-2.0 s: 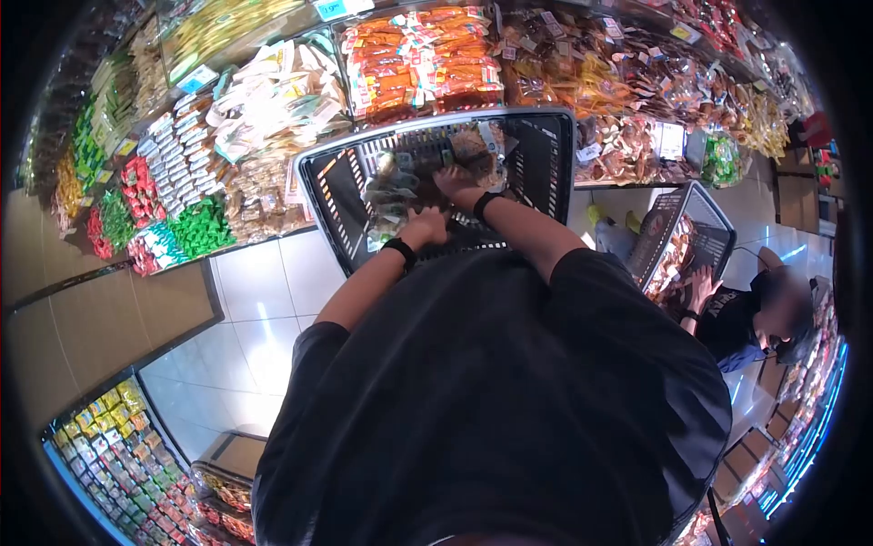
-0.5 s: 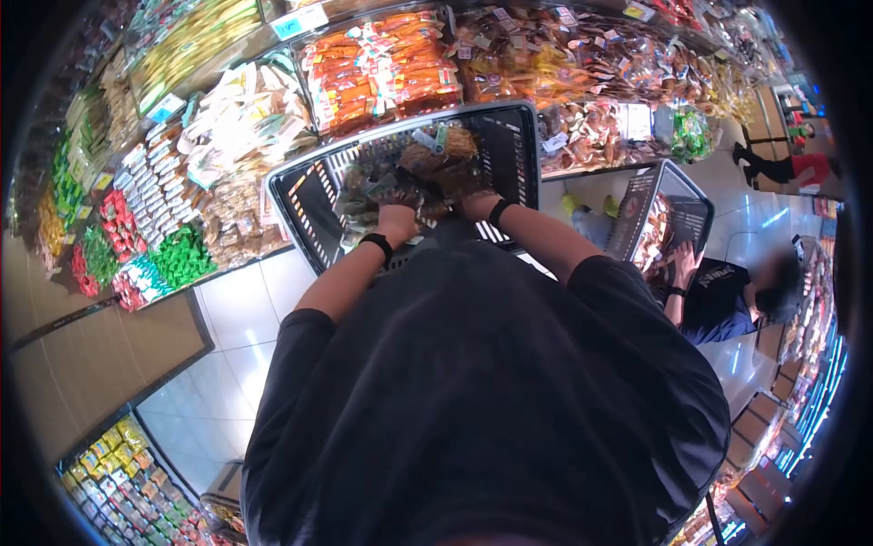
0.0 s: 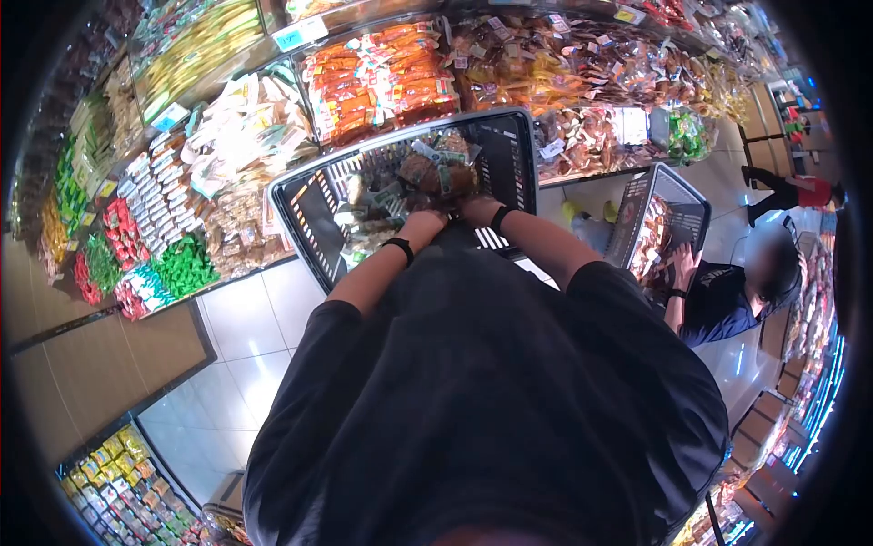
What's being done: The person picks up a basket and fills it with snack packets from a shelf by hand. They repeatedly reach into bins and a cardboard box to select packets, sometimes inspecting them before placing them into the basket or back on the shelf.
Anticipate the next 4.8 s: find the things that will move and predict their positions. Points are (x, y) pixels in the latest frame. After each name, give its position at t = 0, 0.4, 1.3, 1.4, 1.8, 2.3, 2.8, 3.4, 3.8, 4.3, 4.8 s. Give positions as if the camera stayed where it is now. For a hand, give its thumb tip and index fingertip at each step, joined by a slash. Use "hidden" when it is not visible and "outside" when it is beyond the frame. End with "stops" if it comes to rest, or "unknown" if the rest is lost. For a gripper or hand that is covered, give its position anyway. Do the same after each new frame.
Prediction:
pile of brown snack packets: (439, 172) (440, 166) (447, 158) (448, 154) (446, 167) (448, 160) (433, 163) (442, 160) (448, 159) (461, 168) (463, 169)
left hand: (434, 225)/(440, 221) (431, 231)/(432, 230) (419, 155)/(410, 141) (421, 153)/(409, 136) (430, 176)/(423, 166) (436, 206)/(450, 170) (445, 182)/(453, 159) (441, 179)/(449, 148) (444, 171)/(446, 153) (445, 174)/(448, 153) (452, 177)/(446, 150)
right hand: (466, 219)/(458, 210) (455, 212)/(450, 207) (464, 144)/(476, 138) (460, 148)/(478, 136) (457, 226)/(460, 225) (471, 213)/(470, 204) (460, 228)/(462, 226) (468, 212)/(475, 207) (457, 225)/(450, 210) (457, 228)/(458, 223) (442, 211)/(444, 199)

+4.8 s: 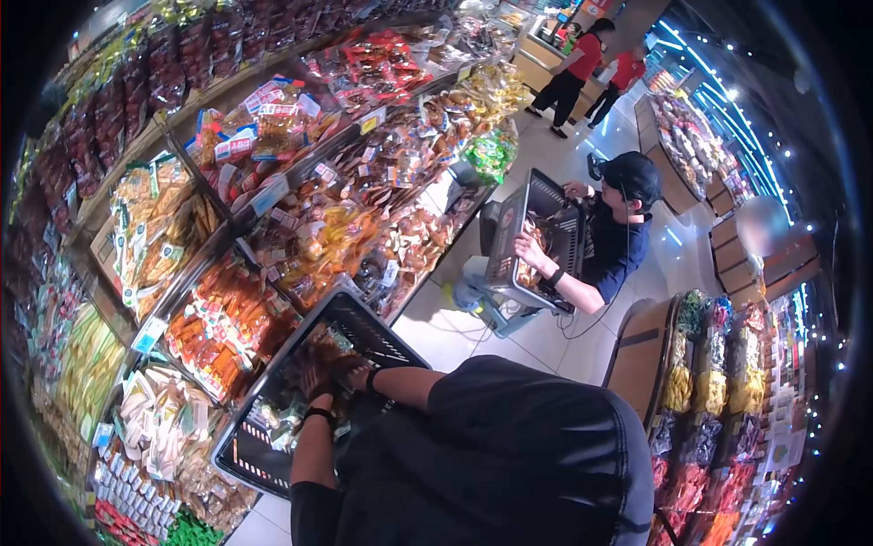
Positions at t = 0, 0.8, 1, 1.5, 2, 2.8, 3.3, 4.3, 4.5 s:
pile of brown snack packets: (331, 355) (303, 376) (303, 376) (315, 362) (322, 360) (328, 365) stops
clear snack packet with pale green label: hidden (342, 370) (301, 396) (276, 409) stops
left hand: (330, 361)/(311, 342) (306, 399)/(301, 394) (281, 427)/(278, 427) (261, 481)/(237, 497) (256, 476)/(248, 480) (257, 476)/(255, 480) stops
right hand: (346, 382)/(341, 370) (349, 359)/(356, 358) (308, 389)/(312, 393) (316, 375)/(300, 363) (317, 374)/(303, 359) (370, 334)/(374, 317) stops

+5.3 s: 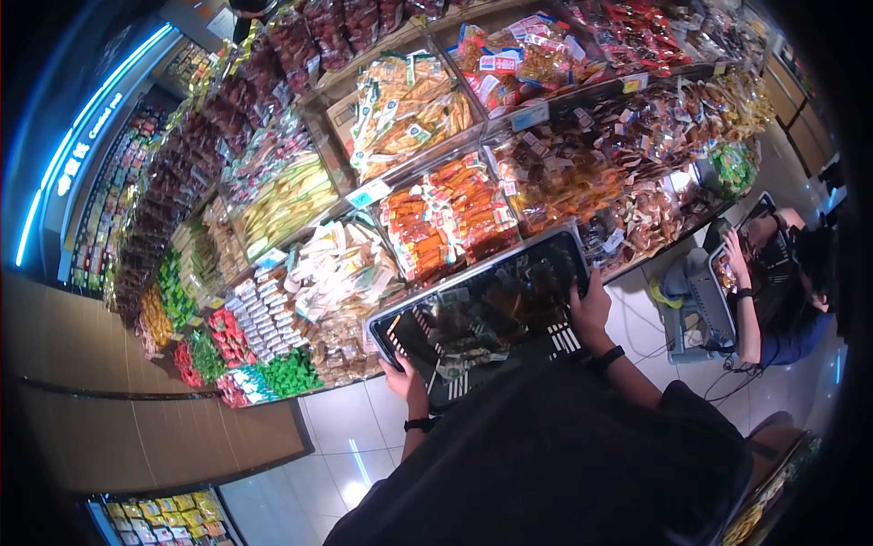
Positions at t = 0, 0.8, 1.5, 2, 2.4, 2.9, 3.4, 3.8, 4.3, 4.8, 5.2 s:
bunch of orange snack packets with white labels: hidden (384, 92) (376, 94) (381, 94) (378, 95) (360, 109) (356, 39) (521, 273) (515, 302) stops
right hand: (576, 281)/(586, 272) (405, 132)/(369, 89) (388, 124)/(367, 84) (399, 126)/(367, 98) (398, 127)/(366, 101) (378, 111)/(357, 87) (372, 61)/(389, 27) (543, 281)/(538, 260) (536, 319)/(537, 282) (433, 101)/(404, 63) (432, 116)/(393, 98)

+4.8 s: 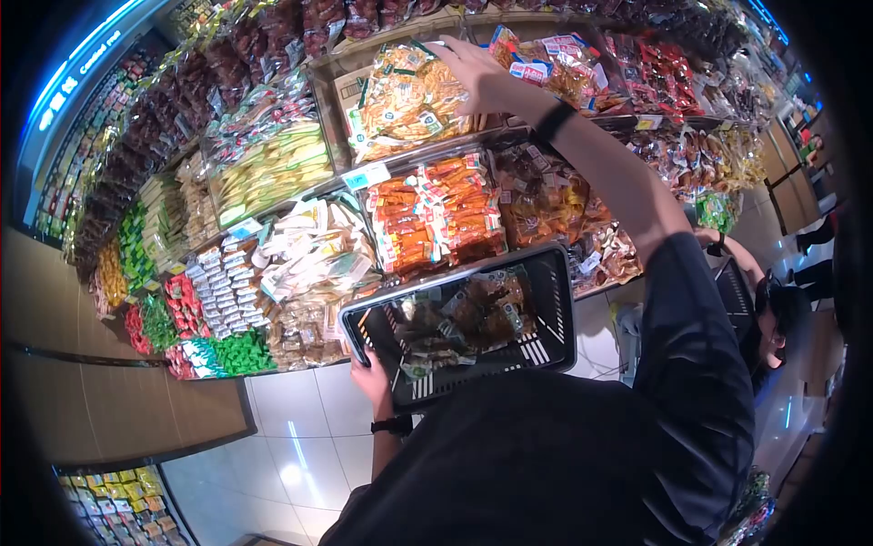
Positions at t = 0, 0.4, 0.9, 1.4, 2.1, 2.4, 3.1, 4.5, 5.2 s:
bunch of orange snack packets with green edges: (416, 75) (417, 78) (431, 68) (513, 276) (503, 318) (508, 317) (494, 310) stops
stack of orange snack packets with white labels: hidden hidden hidden hidden hidden hidden (416, 108) (400, 100) (369, 58)
left hand: (367, 348)/(365, 349) (368, 348)/(366, 350) (368, 347)/(366, 351) (366, 346)/(366, 346) (482, 365)/(471, 345) (493, 327)/(493, 320) (470, 339)/(474, 325) (399, 137)/(369, 91) (367, 82)/(346, 47)
right hand: (455, 94)/(438, 48) (450, 109)/(415, 82) (444, 67)/(433, 43) (534, 262)/(543, 229) (543, 350)/(540, 331) (534, 357)/(530, 339) (506, 353)/(507, 338) (429, 123)/(402, 80) (400, 59)/(381, 38)

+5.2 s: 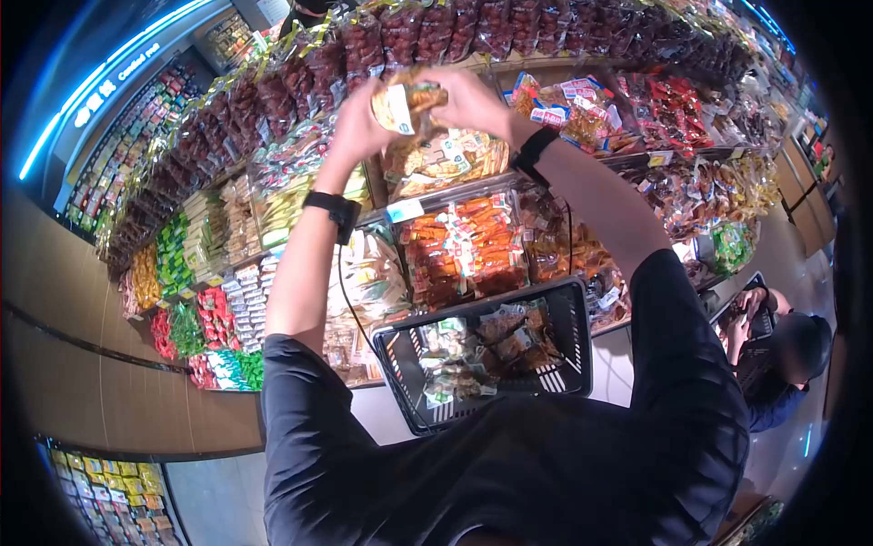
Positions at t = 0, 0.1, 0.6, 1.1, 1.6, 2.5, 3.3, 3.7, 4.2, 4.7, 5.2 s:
stack of orange snack packets with white labels: (406, 105) (399, 90) (512, 345) (511, 337) (509, 339) (509, 339) (509, 339) (509, 339) (509, 339) hidden hidden
large bunch of orange snack packets with white labels: (447, 156) (447, 156) (447, 156) (447, 156) (447, 156) (458, 164) (450, 165) (434, 128) (508, 237) (510, 348) (508, 344)
left hand: (405, 126)/(387, 93) (397, 114)/(378, 73) (512, 360)/(500, 326) (496, 362)/(487, 339) (428, 189)/(385, 126) (432, 186)/(432, 160) (424, 185)/(427, 160) (404, 153)/(398, 117) (440, 272)/(444, 226) (498, 369)/(471, 347) (495, 371)/(486, 349)
right hand: (433, 107)/(417, 87) (432, 92)/(414, 67) (538, 355)/(528, 322) (529, 356)/(520, 332) (491, 158)/(452, 113) (508, 162)/(459, 134) (484, 167)/(458, 147) (471, 119)/(441, 87) (552, 236)/(532, 154) (539, 361)/(540, 326) (536, 352)/(530, 330)

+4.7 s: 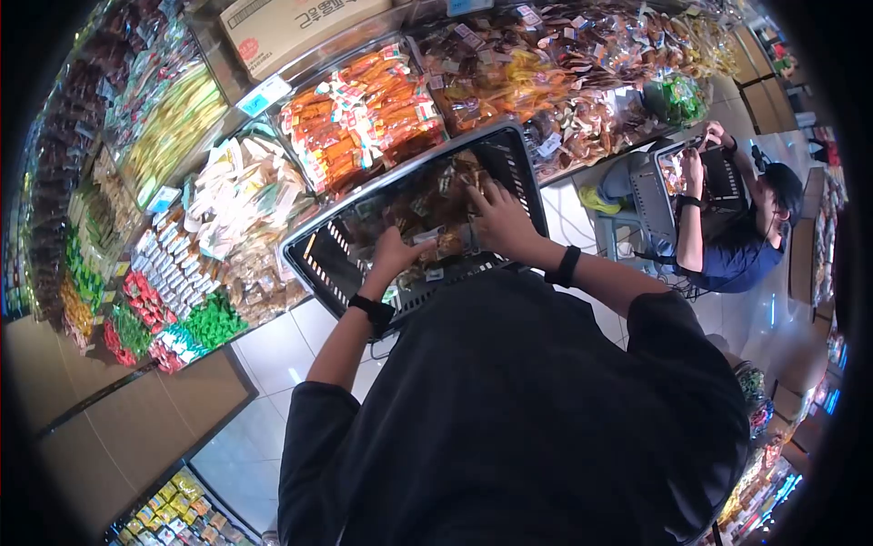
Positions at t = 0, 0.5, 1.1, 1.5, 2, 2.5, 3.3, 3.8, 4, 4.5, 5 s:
black plastic shopping basket: (416, 225) (416, 225) (386, 214) (379, 214) (386, 221) (388, 225) (383, 233) (389, 217) (392, 215) (392, 218) (404, 228)
large bunch of orange snack packets with white labels: (443, 218) (440, 214) (445, 237) stops
small handful of orange snack packets: hidden hidden (257, 63) (269, 77) (279, 77) (289, 78) (481, 226) stops
clear packet of orange snacks: hidden hidden hidden hidden hidden hidden hidden (318, 31) (318, 31) (317, 35) (396, 22)
left hand: (435, 247)/(399, 227) (433, 248)/(416, 225) (265, 249)/(264, 245) (267, 246)/(273, 239) (269, 249)/(277, 242) (269, 250)/(275, 241) (267, 251)/(277, 243) (265, 248)/(278, 240) (269, 250)/(279, 241) (266, 248)/(279, 241) (270, 251)/(285, 248)
right hand: (481, 229)/(473, 187) (475, 218)/(461, 193) (247, 55)/(270, 62) (242, 89)/(265, 94) (248, 92)/(271, 69) (266, 94)/(260, 75) (439, 171)/(424, 137) (322, 29)/(349, 37) (330, 19)/(345, 34) (334, 39)/(336, 36) (467, 1)/(465, 14)

